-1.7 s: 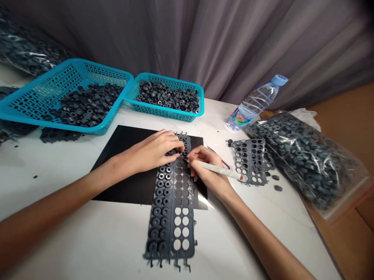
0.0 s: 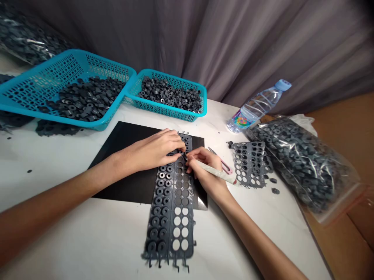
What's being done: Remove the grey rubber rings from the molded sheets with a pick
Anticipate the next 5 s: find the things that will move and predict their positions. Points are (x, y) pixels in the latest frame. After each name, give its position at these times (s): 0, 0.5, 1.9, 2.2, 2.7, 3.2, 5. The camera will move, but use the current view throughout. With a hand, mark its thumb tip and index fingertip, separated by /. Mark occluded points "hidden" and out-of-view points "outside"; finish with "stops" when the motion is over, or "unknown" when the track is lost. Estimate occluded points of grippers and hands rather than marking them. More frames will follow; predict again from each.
white pick tool: (213, 171) (214, 171) (214, 172) (215, 172) (217, 173) (216, 175) (279, 162)
left hand: (181, 155)/(184, 154) (181, 154)/(183, 154) (176, 152)/(184, 149) (176, 152)/(185, 151) (175, 151)/(184, 151) (178, 155)/(185, 153) (180, 161)/(184, 162)
right hand: (189, 159)/(189, 159) (189, 157)/(189, 158) (190, 158)/(190, 159) (190, 157)/(190, 158) (191, 155)/(190, 158) (192, 152)/(189, 153) (273, 156)/(270, 158)

